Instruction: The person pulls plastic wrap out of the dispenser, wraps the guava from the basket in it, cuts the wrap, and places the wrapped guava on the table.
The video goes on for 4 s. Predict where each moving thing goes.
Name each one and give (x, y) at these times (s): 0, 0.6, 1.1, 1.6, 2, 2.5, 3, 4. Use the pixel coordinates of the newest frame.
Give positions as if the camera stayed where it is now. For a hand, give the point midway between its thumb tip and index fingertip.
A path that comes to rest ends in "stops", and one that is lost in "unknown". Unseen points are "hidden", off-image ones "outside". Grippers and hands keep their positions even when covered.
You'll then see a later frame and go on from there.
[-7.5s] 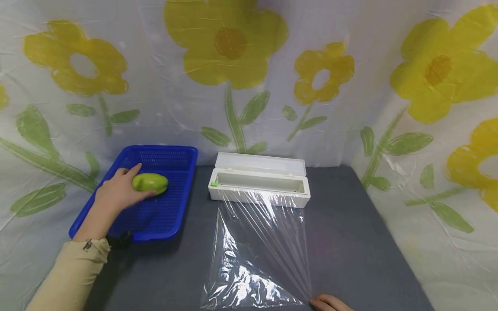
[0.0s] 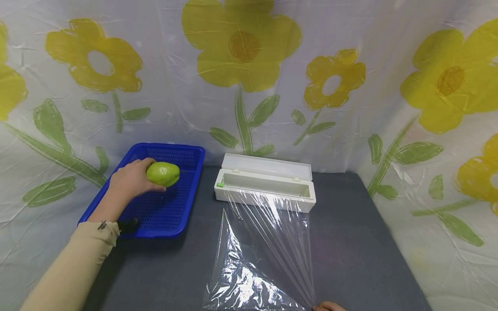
green guava: (163, 174) (161, 174) (160, 175) (163, 177) (165, 180) (167, 183) (171, 187) (179, 195)
left hand: (158, 176) (157, 176) (157, 178) (159, 179) (161, 182) (163, 185) unknown

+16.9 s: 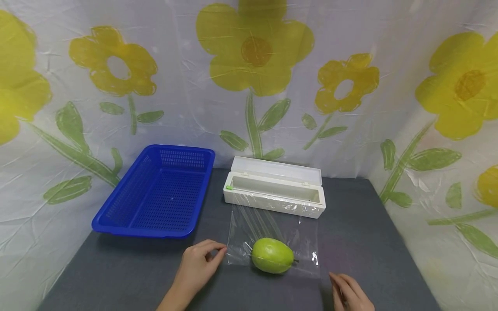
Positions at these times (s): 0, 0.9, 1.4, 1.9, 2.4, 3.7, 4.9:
green guava: (272, 256) (272, 256) (272, 256) (270, 246) (271, 245) (272, 248) (273, 258)
left hand: (223, 248) (224, 240) (225, 240) (227, 240) (230, 242) (228, 247) (272, 260)
right hand: (325, 275) (321, 255) (317, 253) (312, 249) (309, 255) (299, 260) (299, 259)

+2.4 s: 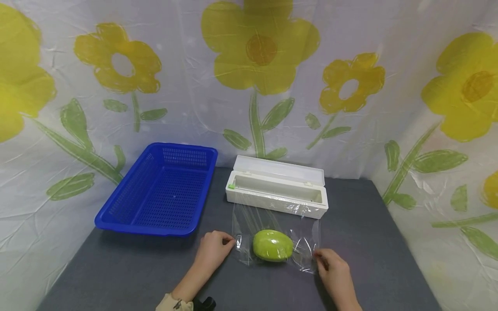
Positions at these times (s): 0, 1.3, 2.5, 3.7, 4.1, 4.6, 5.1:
green guava: (272, 245) (273, 247) (275, 258) (273, 254) (272, 253) (272, 250) (272, 248)
left hand: (232, 241) (230, 246) (274, 260) (270, 245) (267, 242) (269, 251) (266, 255)
right hand: (311, 256) (301, 260) (301, 259) (290, 254) (274, 257) stops

